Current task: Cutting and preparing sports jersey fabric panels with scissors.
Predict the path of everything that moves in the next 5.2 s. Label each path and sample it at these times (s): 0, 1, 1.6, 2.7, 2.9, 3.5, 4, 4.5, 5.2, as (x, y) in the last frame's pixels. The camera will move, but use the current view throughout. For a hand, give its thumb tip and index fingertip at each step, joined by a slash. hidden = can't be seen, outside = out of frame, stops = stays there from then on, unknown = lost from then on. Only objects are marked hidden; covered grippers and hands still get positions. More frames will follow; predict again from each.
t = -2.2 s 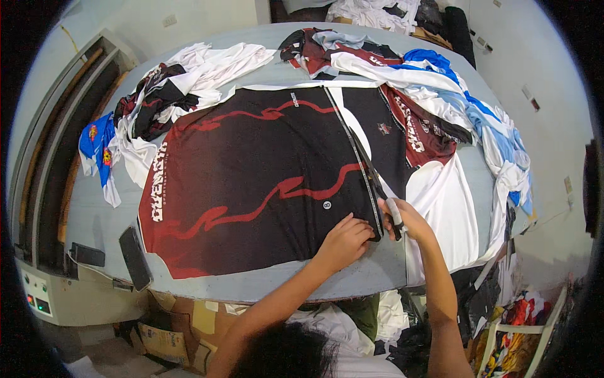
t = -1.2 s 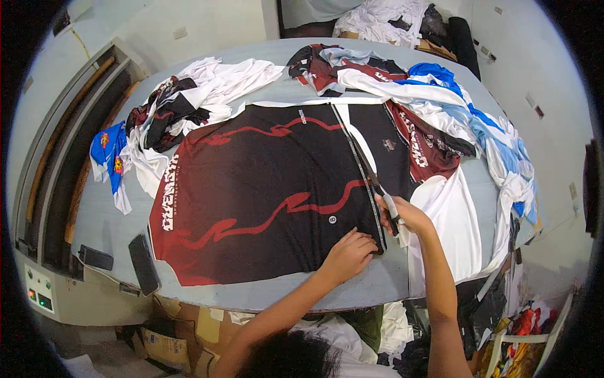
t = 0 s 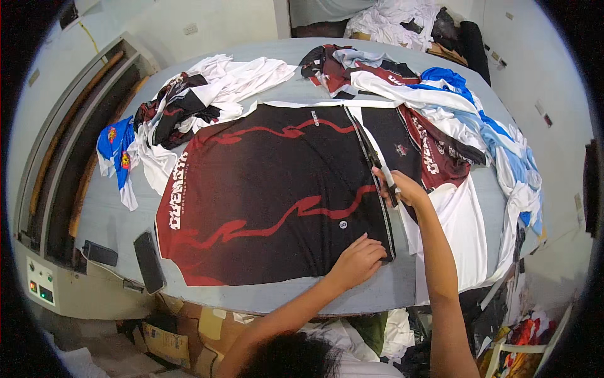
large black tailor's scissors: (377, 162) (369, 144) (386, 171) (435, 231) (435, 229) (418, 214) (369, 193) (353, 178) (349, 176)
large black and red jersey panel: (279, 194) (277, 191) (271, 193) (280, 206) (280, 205) (278, 211) (274, 207) (272, 208) hidden
small black and red sleeve piece with white margins: (437, 184) (437, 184) (437, 184) (437, 184) (442, 198) (435, 200) (428, 196) stops
left hand: (379, 263)/(383, 255) (379, 264)/(385, 256) (371, 269)/(379, 253) (373, 152)/(374, 145) (345, 123)/(339, 112) (336, 161)/(324, 131) (334, 154)/(322, 131) (328, 157)/(323, 134) unknown
right hand: (374, 168)/(383, 187) (365, 147)/(373, 164) (394, 179)/(396, 197) (444, 256)/(435, 265) (443, 257)/(435, 266) (434, 238)/(416, 249) (378, 196)/(377, 214) (355, 185)/(358, 201) (348, 187)/(351, 201)

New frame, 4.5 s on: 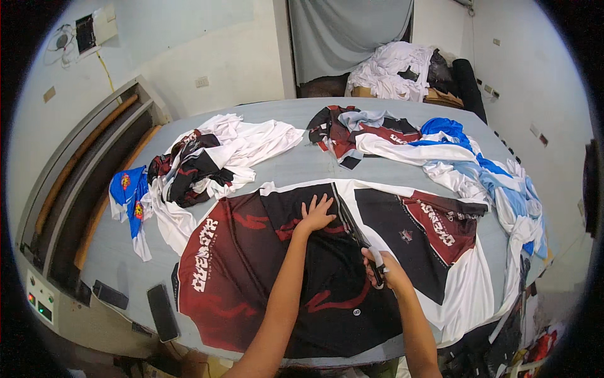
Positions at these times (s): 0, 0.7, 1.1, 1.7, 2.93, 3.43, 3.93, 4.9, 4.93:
large black tailor's scissors: (362, 243) (355, 241) (350, 241) (350, 239) (341, 229) (362, 240) (468, 271) (473, 282) (474, 279)
large black and red jersey panel: (285, 269) hidden hidden hidden hidden (277, 274) (279, 278) (347, 264) (341, 263)
small black and red sleeve piece with white margins: (434, 253) (434, 253) (434, 253) (434, 253) (434, 253) (431, 251) (462, 258) (469, 262) (469, 262)
right hand: (365, 249)/(368, 264) (358, 251)/(361, 264) (356, 254)/(361, 265) (351, 249)/(357, 263) (338, 229)/(343, 246) (367, 241)/(365, 255) (471, 277)/(460, 284) (456, 300)/(463, 301) (456, 302)/(464, 302)

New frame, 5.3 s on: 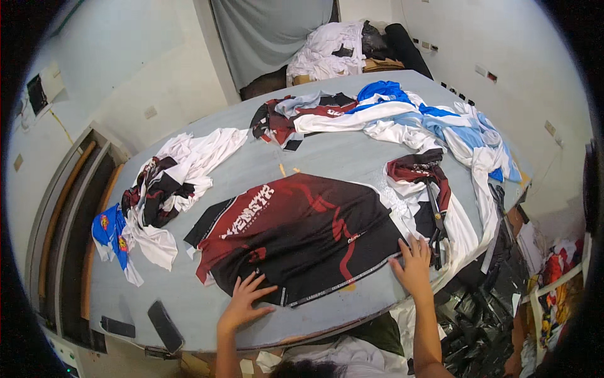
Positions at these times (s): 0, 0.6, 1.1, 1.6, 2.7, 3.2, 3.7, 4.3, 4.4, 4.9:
large black tailor's scissors: (438, 224) (438, 224) (438, 224) (438, 224) (438, 226) (432, 297) (421, 345) (412, 339) (409, 339) (406, 337)
large black and red jersey panel: (297, 238) (291, 280) (194, 110) (285, 244) stops
left hand: (268, 300)/(268, 290) (210, 285)/(211, 276) (67, 88)/(72, 76) (208, 313)/(212, 308) (350, 280)/(355, 262) (378, 298)/(385, 277) (384, 298)/(388, 267) (388, 297)/(375, 260) (388, 297)/(375, 261) (385, 301)/(374, 261)
right hand: (400, 259)/(410, 244) (432, 252)/(434, 254) (431, 9)/(430, 11) (418, 259)/(418, 253) (435, 249)/(445, 243) (448, 324)/(442, 335) outside (410, 374)/(418, 374) (406, 376)/(415, 375) (402, 376)/(413, 374)

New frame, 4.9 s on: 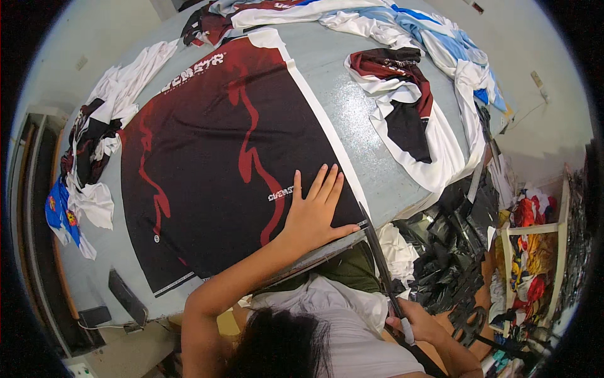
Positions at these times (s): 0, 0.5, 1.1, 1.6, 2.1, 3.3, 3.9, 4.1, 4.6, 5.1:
large black tailor's scissors: (385, 276) (385, 275) (386, 275) (379, 262) (373, 250) (359, 225) (354, 218) (346, 207) (338, 201) (336, 194)
left hand: (357, 229)/(339, 176) (355, 230)/(338, 175) (357, 229)/(336, 174) (358, 231)/(336, 174) (359, 230)/(336, 174) (360, 220)/(337, 172) (350, 222)/(331, 167) stops
right hand: (384, 322)/(395, 316) (385, 321)/(396, 313) (384, 319)/(398, 313) (380, 305)/(395, 301) (375, 292)/(390, 292) (373, 263)/(390, 271) (365, 245)/(383, 251) (363, 242)/(382, 251) (357, 227)/(379, 237) (352, 212)/(379, 230)

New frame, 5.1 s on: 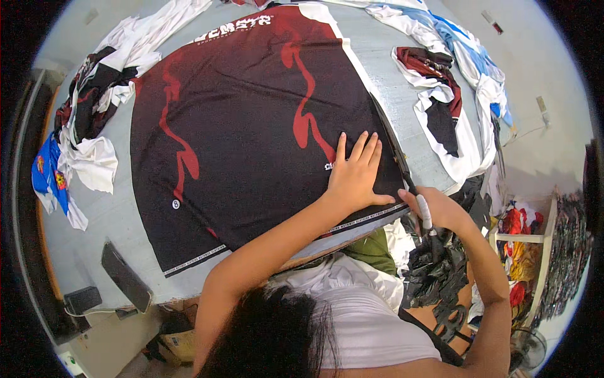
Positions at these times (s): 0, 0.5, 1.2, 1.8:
large black tailor's scissors: (404, 168) (398, 152) (389, 128) (383, 119)
right hand: (400, 190)/(416, 211) (396, 181)/(408, 194) (389, 153)/(398, 168) (394, 176)/(376, 134)

